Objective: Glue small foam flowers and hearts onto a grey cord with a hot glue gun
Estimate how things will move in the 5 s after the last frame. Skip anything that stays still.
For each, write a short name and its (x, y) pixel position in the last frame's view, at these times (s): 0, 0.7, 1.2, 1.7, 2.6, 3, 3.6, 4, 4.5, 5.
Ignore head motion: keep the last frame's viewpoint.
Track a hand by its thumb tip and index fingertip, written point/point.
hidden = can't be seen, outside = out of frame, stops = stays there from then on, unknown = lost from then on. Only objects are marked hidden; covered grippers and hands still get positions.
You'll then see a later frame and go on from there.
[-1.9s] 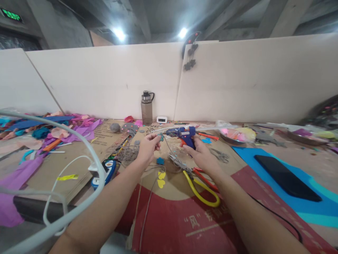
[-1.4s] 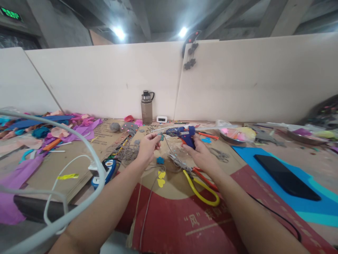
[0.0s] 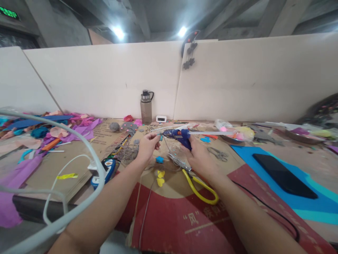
right hand: (182, 145)/(180, 136) (183, 145)/(181, 139) (183, 145)/(181, 134) (182, 146)/(180, 139) (182, 145)/(181, 139) (183, 146)/(181, 140) (182, 145)/(181, 137) (184, 144)/(186, 142) (182, 144)/(184, 142) (182, 146)/(180, 138)

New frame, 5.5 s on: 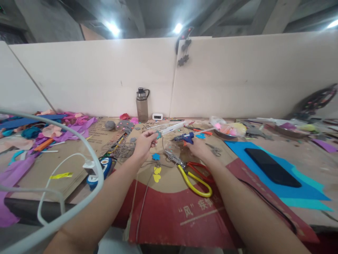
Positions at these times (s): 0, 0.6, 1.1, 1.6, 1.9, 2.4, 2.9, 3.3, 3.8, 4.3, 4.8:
teal foam flower on grey cord: (159, 135) (167, 139) (173, 143) (174, 148) (171, 140) (170, 137) (169, 137) (170, 138) (171, 140) (171, 141) (169, 140)
left hand: (160, 134)/(156, 135) (169, 138)/(165, 139) (171, 139)/(172, 141) (173, 145)/(171, 145) (172, 141)/(169, 137) (172, 140)/(169, 135) (173, 141)/(167, 139) (176, 143)/(170, 140) (178, 145)/(174, 140) (178, 143)/(176, 147) (172, 143)/(171, 145)
right hand: (187, 142)/(190, 144) (172, 140)/(172, 137) (176, 139)/(175, 141) (174, 144)/(173, 145) (176, 142)/(175, 144) (175, 141)/(176, 145) (175, 139)/(172, 145) (177, 137)/(176, 148) (177, 136)/(178, 149) (175, 137)/(174, 149) (177, 135)/(175, 149)

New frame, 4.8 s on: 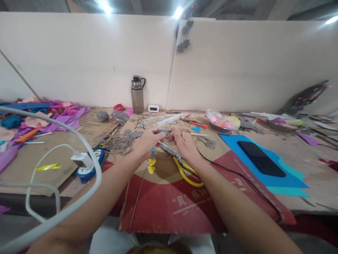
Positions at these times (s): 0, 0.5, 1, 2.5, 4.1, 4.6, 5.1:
teal foam flower on grey cord: (164, 132) (166, 133) (166, 135) (169, 135) (149, 123) (149, 120) (153, 122)
left hand: (167, 135)/(166, 137) (169, 130)/(167, 135) (168, 136)/(167, 138) (170, 135)/(168, 134) (149, 119)/(147, 121) (147, 116)/(146, 118) (151, 120)/(150, 122)
right hand: (172, 127)/(170, 141) (171, 131)/(171, 132) (170, 135)/(170, 135) (170, 133)/(172, 133) (165, 136)/(162, 141) (185, 131)/(186, 136) unknown

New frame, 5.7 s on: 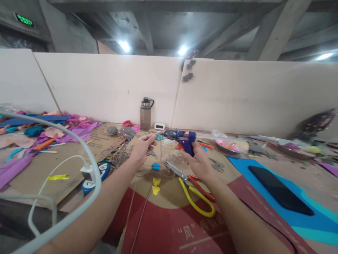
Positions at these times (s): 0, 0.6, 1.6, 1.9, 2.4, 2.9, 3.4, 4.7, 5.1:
blue hot glue gun: (184, 138) (182, 140) (183, 139) (182, 140) (182, 140) (181, 140) (183, 139) (186, 152) (196, 155)
teal foam flower on grey cord: (160, 138) (160, 138) (160, 137) (160, 137) (160, 137) (160, 137) (161, 136) (165, 139) (169, 141)
left hand: (158, 135)/(156, 137) (158, 136)/(157, 136) (159, 136)/(158, 136) (159, 135)/(158, 136) (159, 136)/(158, 136) (160, 136)/(159, 136) (159, 136)/(158, 136) (166, 142)/(166, 140) (167, 141)/(165, 141)
right hand: (181, 149)/(179, 142) (181, 151)/(178, 147) (181, 150)/(179, 144) (181, 151)/(178, 144) (180, 151)/(177, 145) (180, 152)/(177, 145) (181, 151)/(180, 144) (187, 148)/(192, 149) (167, 149)/(174, 144)

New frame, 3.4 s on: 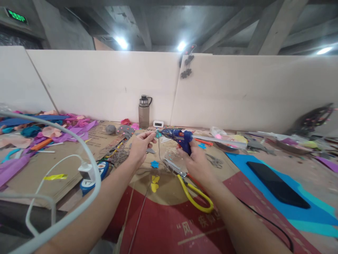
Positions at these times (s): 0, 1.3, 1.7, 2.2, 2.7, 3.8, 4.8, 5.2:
blue hot glue gun: (181, 137) (184, 149) (193, 152) hidden hidden hidden hidden hidden
teal foam flower on grey cord: (158, 134) (163, 137) (167, 139) (169, 141) (169, 144) (170, 146) stops
left hand: (157, 134)/(156, 134) (164, 139)/(163, 137) (165, 139)/(163, 139) (169, 141)/(165, 140) (171, 143)/(168, 142) (170, 144)/(169, 146) (172, 146)/(170, 144) (170, 149)/(171, 144)
right hand: (179, 148)/(178, 141) (185, 146)/(190, 146) (165, 147)/(172, 142) (172, 142)/(172, 143) (172, 142)/(174, 144) (172, 145)/(171, 145) (176, 147)/(174, 146) (176, 148)/(174, 148)

